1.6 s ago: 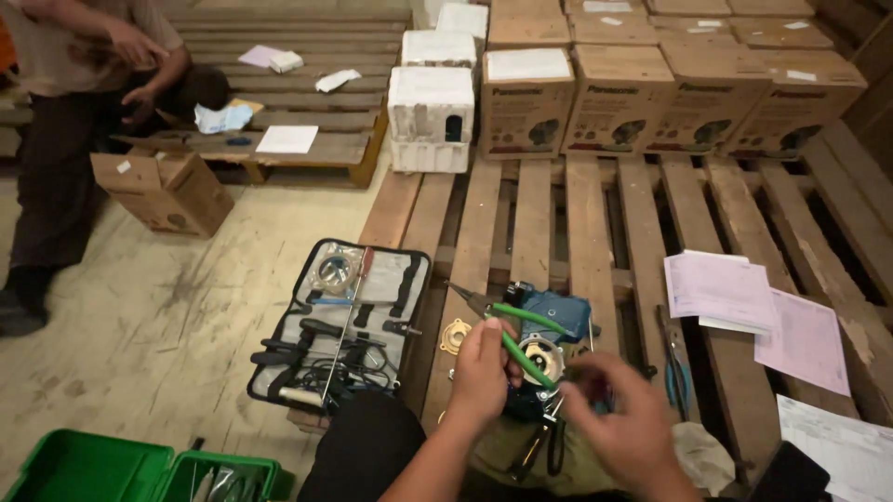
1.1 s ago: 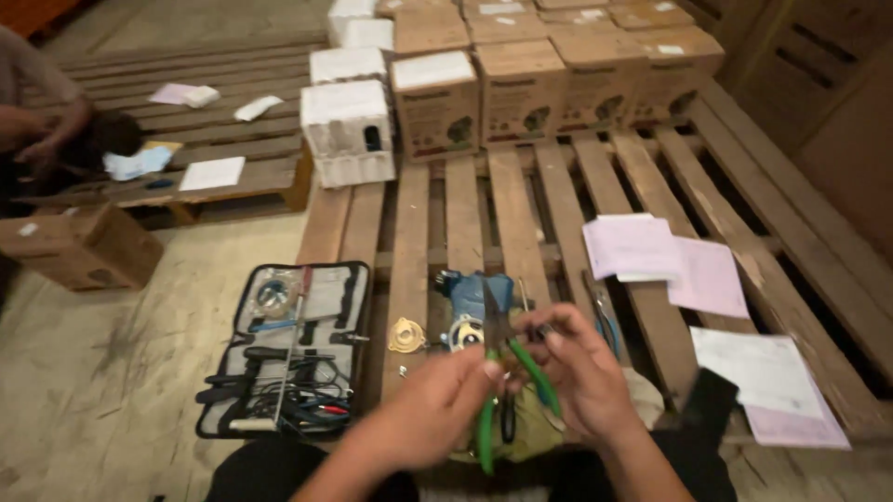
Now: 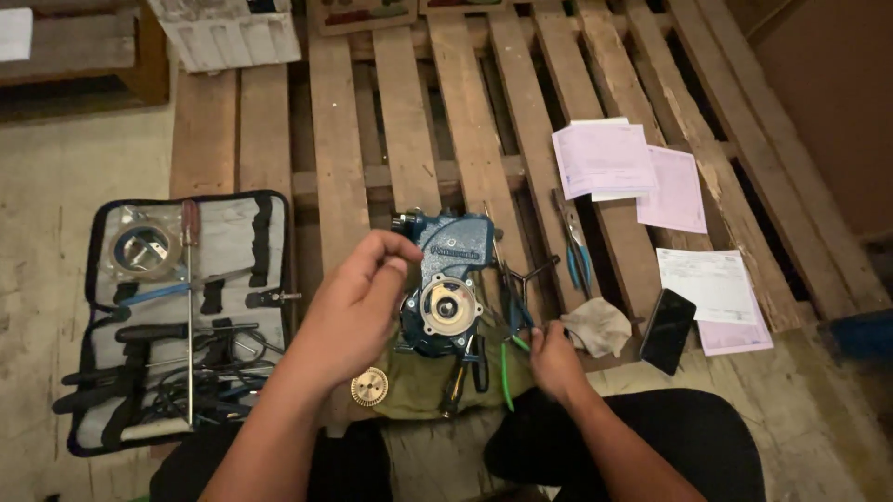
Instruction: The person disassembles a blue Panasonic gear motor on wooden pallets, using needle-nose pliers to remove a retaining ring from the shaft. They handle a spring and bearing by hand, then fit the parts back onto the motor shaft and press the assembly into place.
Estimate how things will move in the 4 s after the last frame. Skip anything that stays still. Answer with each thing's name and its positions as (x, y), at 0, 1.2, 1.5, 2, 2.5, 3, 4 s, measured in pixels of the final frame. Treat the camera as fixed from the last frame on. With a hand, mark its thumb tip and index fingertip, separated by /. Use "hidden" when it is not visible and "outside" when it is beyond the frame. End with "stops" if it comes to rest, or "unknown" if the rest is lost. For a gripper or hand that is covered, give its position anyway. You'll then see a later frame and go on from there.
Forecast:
green-handled needle-nose pliers: (512, 349) (465, 310) stops
metal coil spring: hidden (409, 292) (422, 290) hidden hidden hidden (464, 306)
black seal ring: hidden (508, 267) (481, 278) (488, 283) (485, 299) (477, 307) hidden
left hand: (389, 269)/(419, 258) (444, 295)/(440, 269) (455, 294)/(454, 262) (429, 262)/(450, 265) (436, 287)/(449, 278) (470, 293)/(485, 309) (402, 262)/(432, 271)
right hand: (535, 329)/(542, 337) (506, 283)/(507, 257) (481, 292)/(477, 264) (487, 296)/(486, 269) (488, 311)/(483, 281) (480, 310)/(463, 284) (468, 322)/(472, 292)

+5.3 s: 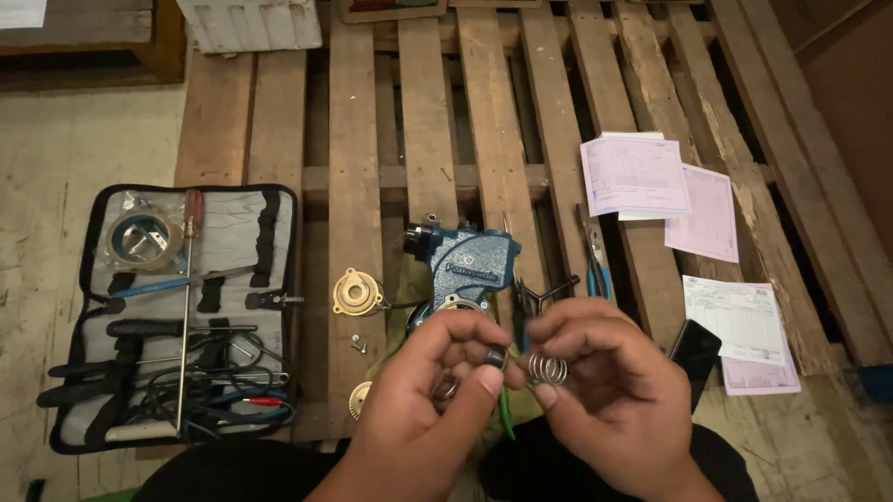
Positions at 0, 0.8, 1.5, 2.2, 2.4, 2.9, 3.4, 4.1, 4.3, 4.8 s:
metal coil spring: (546, 370) (544, 374) (550, 371) (541, 372) (544, 372) (539, 383) (548, 391) (567, 397) (568, 398) (583, 399)
black seal ring: (494, 358) (517, 371) (462, 331) (512, 374) (515, 375) (519, 378) (526, 389) (537, 401) stops
left hand: (494, 372)/(505, 340) (512, 386)/(522, 351) (446, 332)/(481, 324) (510, 389)/(518, 353) (510, 393)/(519, 353) (516, 396)/(523, 365) (520, 403)/(527, 368) (520, 408)/(537, 378) (518, 409)/(536, 375) (515, 399)/(540, 369)
right hand: (541, 383)/(553, 354) (537, 390)/(550, 358) (545, 387)/(559, 346) (541, 386)/(551, 348) (546, 387)/(552, 348) (535, 407)/(551, 382) (540, 409)/(562, 372) (566, 412)/(581, 375) (573, 416)/(588, 377) (591, 420)/(601, 373)

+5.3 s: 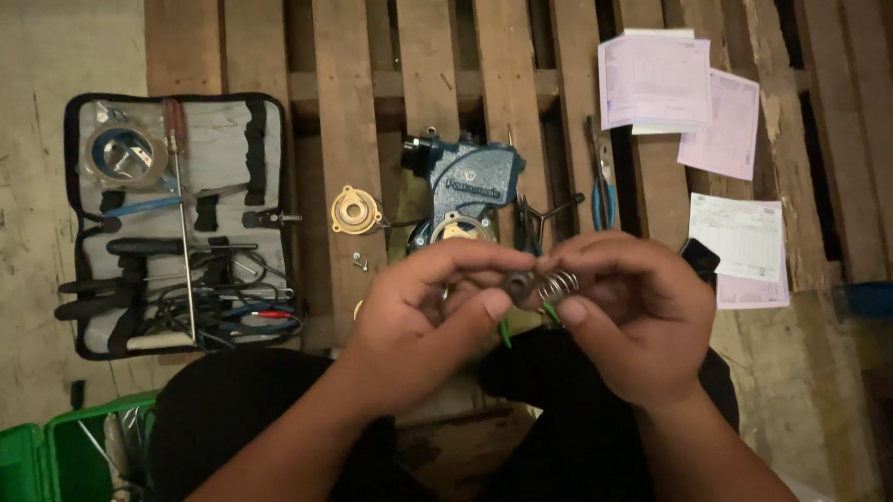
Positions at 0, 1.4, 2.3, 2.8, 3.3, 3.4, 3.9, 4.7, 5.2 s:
metal coil spring: (557, 286) (511, 269) (515, 269) (516, 274) (513, 277) (512, 278) (526, 287) (528, 294) (525, 295)
black seal ring: (518, 284) (498, 270) (502, 270) (503, 274) (504, 277) (503, 277) (511, 288) stops
left hand: (505, 302)/(529, 263) (490, 287)/(513, 247) (495, 281)/(494, 259) (499, 286)/(499, 261) (497, 292)/(501, 266) (496, 288)/(500, 265) (500, 303)/(509, 274) (506, 301)/(504, 284) (508, 310)/(509, 284)
right hand: (565, 299)/(576, 265) (517, 284)/(528, 266) (520, 282)/(533, 264) (518, 288)/(531, 267) (514, 294)/(530, 267) (514, 294)/(530, 270) (523, 304)/(544, 271) (523, 304)/(531, 272) (521, 310)/(522, 273)

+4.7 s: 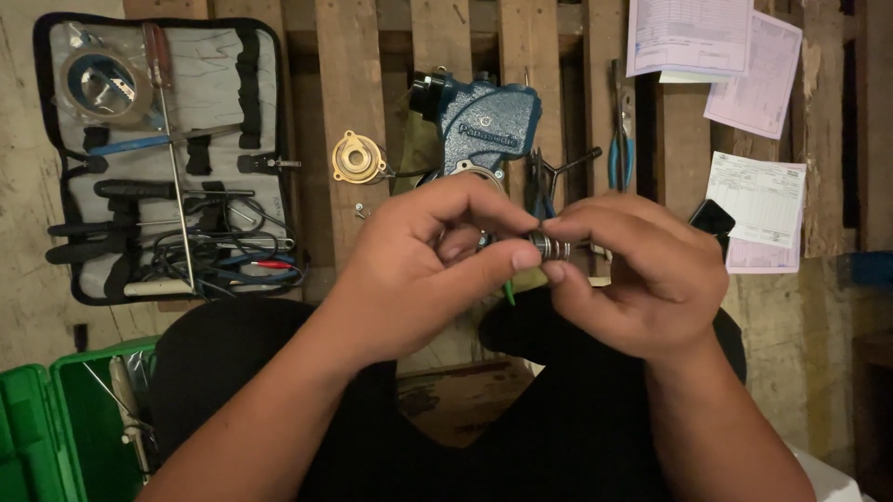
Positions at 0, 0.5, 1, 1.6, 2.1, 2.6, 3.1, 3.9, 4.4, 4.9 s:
metal coil spring: (554, 248) (552, 250) (539, 226) (471, 152) (498, 166) (537, 196) (536, 193) (533, 194) (534, 193) (521, 192)
black seal ring: (537, 245) (537, 245) (523, 226) (466, 143) (494, 173) (522, 198) hidden hidden hidden hidden
silver metal washer: hidden hidden hidden (451, 206) (503, 218) (604, 188) (577, 184) (558, 191) (546, 193) (535, 192)
left hand: (532, 255)/(529, 236) (535, 265)/(536, 236) (510, 228)/(528, 207) (451, 155)/(480, 157) (477, 182)/(492, 163) (513, 210)/(538, 173) (522, 209)/(535, 176) (522, 211)/(534, 177) (523, 211)/(537, 177) (517, 207)/(519, 170)
right hand: (546, 259)/(557, 224) (544, 265)/(548, 226) (522, 242)/(544, 189) (477, 236)/(485, 211) (501, 223)/(496, 220) (601, 202)/(626, 162) (582, 198)/(588, 161) (567, 202)/(566, 168) (560, 202)/(553, 167) (537, 207)/(543, 167)

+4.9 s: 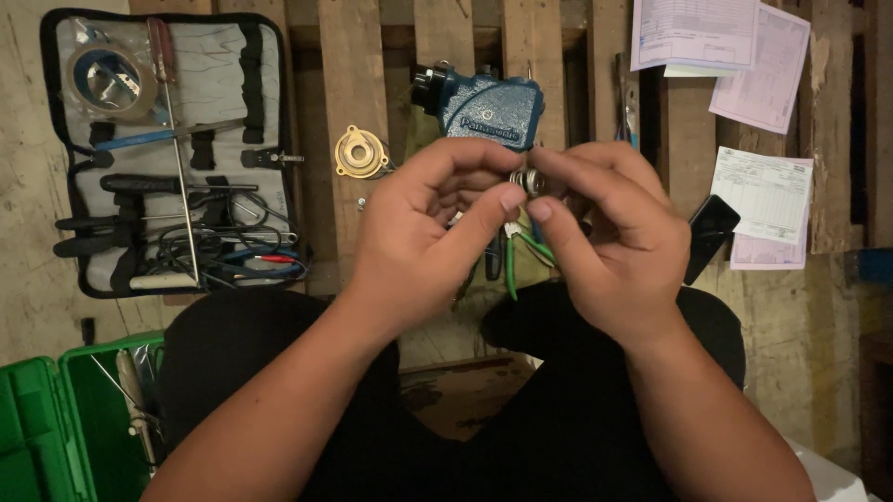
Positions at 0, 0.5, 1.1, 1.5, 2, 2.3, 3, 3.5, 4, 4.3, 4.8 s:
metal coil spring: (520, 181) (507, 182) (535, 194) (537, 195) (543, 203) (544, 209) (540, 202) (533, 196) (539, 206) (543, 209) (545, 211)
silver metal washer: (534, 181) (517, 188) (542, 200) (545, 197) (550, 204) (549, 210) (549, 204) (541, 200) (549, 205) (553, 207) (554, 212)
left hand: (515, 196)/(518, 160) (506, 190)/(513, 157) (521, 210)/(525, 171) (533, 215)/(526, 189) (529, 223)/(532, 198) (537, 234)/(535, 215) (531, 219)/(528, 171) (526, 210)/(538, 177) (546, 230)/(547, 187) (551, 229)/(549, 177) (548, 229)/(550, 171)
right hand: (536, 197)/(542, 157) (514, 204)/(522, 164) (545, 193)/(556, 180) (546, 212)/(555, 182) (550, 216)/(557, 185) (554, 224)/(554, 196) (563, 205)/(555, 193) (552, 199)/(524, 172) (564, 201)/(519, 192) (564, 198)/(519, 209) (566, 200)/(523, 195)

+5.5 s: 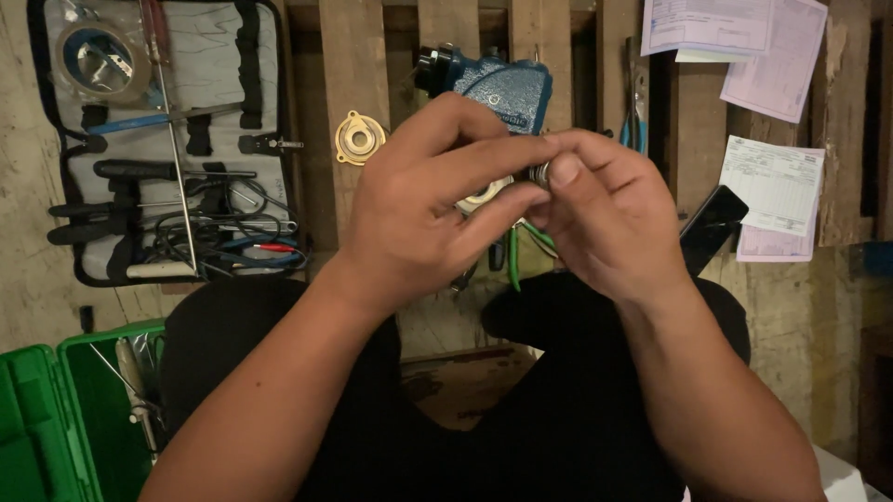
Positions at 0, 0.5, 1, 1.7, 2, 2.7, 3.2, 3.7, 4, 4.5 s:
metal coil spring: (540, 174) (537, 181) (557, 207) (540, 191) (539, 188) (537, 179) (523, 176) (489, 167) (483, 175) (481, 182)
silver metal washer: (547, 174) (543, 181) (562, 207) (545, 191) (532, 178) (537, 179) (524, 176) (491, 166) (486, 174) (483, 180)
left hand: (540, 183)/(549, 138) (547, 198)/(549, 149) (553, 215)/(562, 169) (552, 201)/(552, 169) (534, 187)/(544, 151) (536, 198)/(544, 148) (518, 186)/(525, 153) (497, 178)/(498, 155) (478, 185)/(492, 164) (478, 191)/(487, 168)
right hand: (561, 166)/(527, 153) (557, 174)/(520, 158) (585, 199)/(538, 181) (550, 174)/(542, 183) (549, 166)/(530, 170) (557, 187)/(547, 179) (545, 176)/(528, 187) (501, 161)/(494, 178) (546, 145)/(540, 145) (552, 155)/(545, 150)

